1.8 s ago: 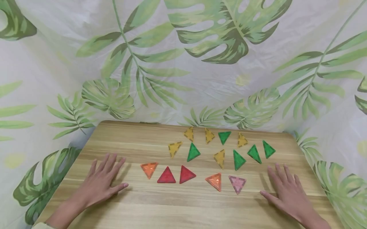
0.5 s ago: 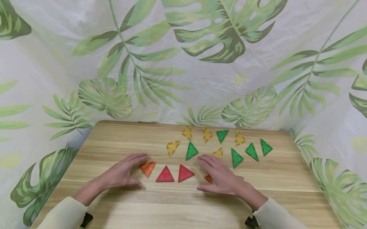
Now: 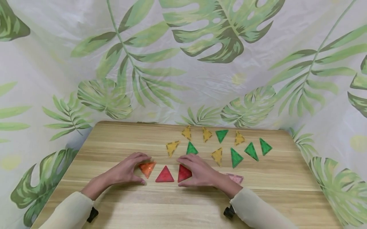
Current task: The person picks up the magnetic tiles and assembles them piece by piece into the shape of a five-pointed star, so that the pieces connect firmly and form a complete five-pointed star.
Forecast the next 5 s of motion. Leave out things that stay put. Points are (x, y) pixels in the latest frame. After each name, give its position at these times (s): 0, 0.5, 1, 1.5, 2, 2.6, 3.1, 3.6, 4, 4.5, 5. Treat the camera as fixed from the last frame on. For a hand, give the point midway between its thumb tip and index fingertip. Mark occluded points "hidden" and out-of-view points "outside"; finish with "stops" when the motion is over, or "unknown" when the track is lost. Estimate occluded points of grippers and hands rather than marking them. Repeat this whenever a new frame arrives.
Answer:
orange triangular magnetic tile: (147, 169) (147, 168) (148, 169) (148, 179) (151, 188) (155, 192) (155, 192) (156, 191) (157, 189) (159, 184) (161, 182)
red triangular magnetic tile: (165, 176) (165, 176) (164, 176) (165, 185) (167, 196) (166, 197) (166, 196) (166, 196) (167, 193) (167, 190) (169, 188)
red triangular magnetic tile: (183, 173) (183, 173) (183, 173) (183, 173) (183, 173) (183, 173) (183, 173) (186, 173) (185, 171) (186, 172) (185, 181)
left hand: (143, 169) (146, 169) (146, 171) (146, 180) (149, 189) (153, 193) (154, 193) (158, 192) (157, 190) (158, 186) (159, 184)
right hand: (171, 171) (163, 172) (160, 174) (162, 182) (164, 192) (162, 193) (167, 185) (175, 173) (175, 173) (176, 174) (175, 182)

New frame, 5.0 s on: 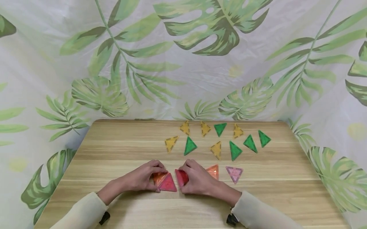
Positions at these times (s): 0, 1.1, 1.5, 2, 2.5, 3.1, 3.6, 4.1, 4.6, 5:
orange triangular magnetic tile: (160, 179) (161, 178) (161, 179) (161, 179) (161, 178) (162, 178) (163, 173) (164, 170) (166, 169) (167, 167)
red triangular magnetic tile: (182, 177) (180, 180) (179, 180) (179, 181) (179, 181) (179, 182) (179, 182) (178, 183) (176, 184) (174, 184)
orange triangular magnetic tile: (213, 171) (212, 172) (212, 172) (212, 173) (210, 173) (197, 170) (187, 170) (184, 172) (185, 176) (184, 178)
right hand: (174, 178) (186, 173) (202, 171) (207, 173) (206, 173) (194, 170) (184, 170) (181, 172) (183, 178) (197, 175)

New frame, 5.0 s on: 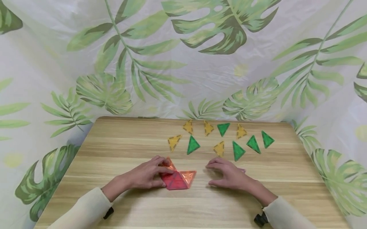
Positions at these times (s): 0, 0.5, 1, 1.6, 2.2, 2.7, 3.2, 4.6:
orange triangular magnetic tile: (170, 166) (168, 166) (169, 166) (170, 165) (170, 166) (170, 166) (171, 166) (161, 165)
red triangular magnetic tile: (168, 179) (168, 177) (168, 176) (169, 176) (168, 177) (168, 177) (168, 177) (158, 176)
red triangular magnetic tile: (178, 183) (178, 183) (177, 182) (178, 183) (177, 184) (177, 184) (177, 184) (167, 184)
orange triangular magnetic tile: (188, 177) (188, 177) (188, 177) (188, 179) (188, 179) (188, 180) (188, 180) (178, 179)
pink triangular magnetic tile: (243, 170) (236, 173) (237, 173) (234, 173) (214, 167) (198, 166) (190, 167) (177, 167)
left hand: (164, 177) (164, 171) (163, 172) (164, 172) (164, 173) (164, 173) (164, 173) (156, 172)
right hand: (200, 174) (225, 174) (228, 176) (226, 175) (207, 168) (192, 166) (185, 167) (173, 177)

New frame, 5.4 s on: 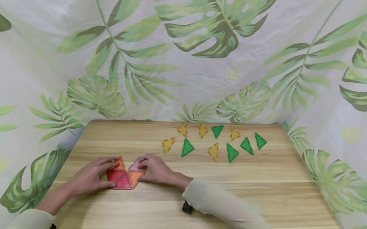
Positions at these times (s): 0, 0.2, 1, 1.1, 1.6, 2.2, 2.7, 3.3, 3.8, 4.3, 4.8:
orange triangular magnetic tile: (119, 165) (112, 165) (101, 163) stops
red triangular magnetic tile: (115, 176) (107, 176) (97, 174) (97, 174) (94, 176) stops
red triangular magnetic tile: (123, 183) (116, 183) (105, 181) stops
orange triangular magnetic tile: (134, 177) (127, 177) (117, 176) (117, 176) (117, 180) stops
pink triangular magnetic tile: (135, 167) (128, 166) (119, 164) stops
yellow triangular magnetic tile: (168, 144) (168, 144) (168, 144) (168, 144) (168, 144) (168, 144) (168, 144) (168, 145) (168, 145) (163, 149) (149, 159)
green triangular magnetic tile: (187, 148) (187, 148) (187, 148) (187, 148) (187, 148) (187, 148) (187, 147) (187, 148) (187, 148) (183, 151) (171, 158)
left hand: (113, 173) (106, 173) (96, 170) (98, 169) (121, 162) (145, 152) (156, 148) (160, 147) (161, 147) (155, 152) (143, 161)
right hand: (132, 174) (125, 173) (116, 171) (117, 170) (148, 154) (181, 147) (179, 147) (178, 149) (178, 149) (174, 152) (162, 158)

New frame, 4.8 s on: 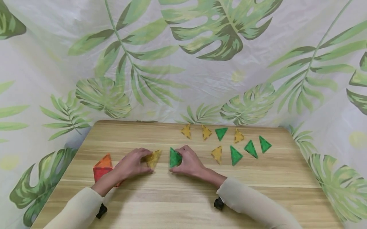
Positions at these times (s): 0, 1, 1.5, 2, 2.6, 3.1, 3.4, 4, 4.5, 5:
green triangular magnetic tile: (175, 158) (163, 164) (160, 163) stops
left hand: (147, 161) (145, 166) (145, 165) (145, 165) (153, 155) (166, 141) (172, 135) (181, 132) stops
right hand: (166, 159) (154, 165) (153, 164) (153, 163) (164, 156) (189, 140) (196, 134) stops

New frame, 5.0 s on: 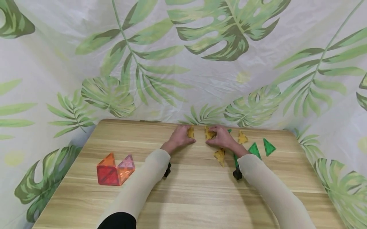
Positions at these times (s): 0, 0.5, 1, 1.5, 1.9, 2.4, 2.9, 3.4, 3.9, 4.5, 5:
yellow triangular magnetic tile: (191, 132) (187, 135) (177, 140) (170, 143) stops
yellow triangular magnetic tile: (209, 134) (204, 137) (194, 143) (185, 145) (182, 145) (178, 145) stops
left hand: (187, 133) (183, 136) (173, 141) (166, 144) (165, 145) (166, 145) (169, 143) (187, 146) (206, 151) (216, 156) (216, 157)
right hand: (200, 136) (196, 138) (185, 145) (176, 147) (173, 147) (170, 147) (177, 146) (199, 147) (221, 152) (230, 158) (229, 161)

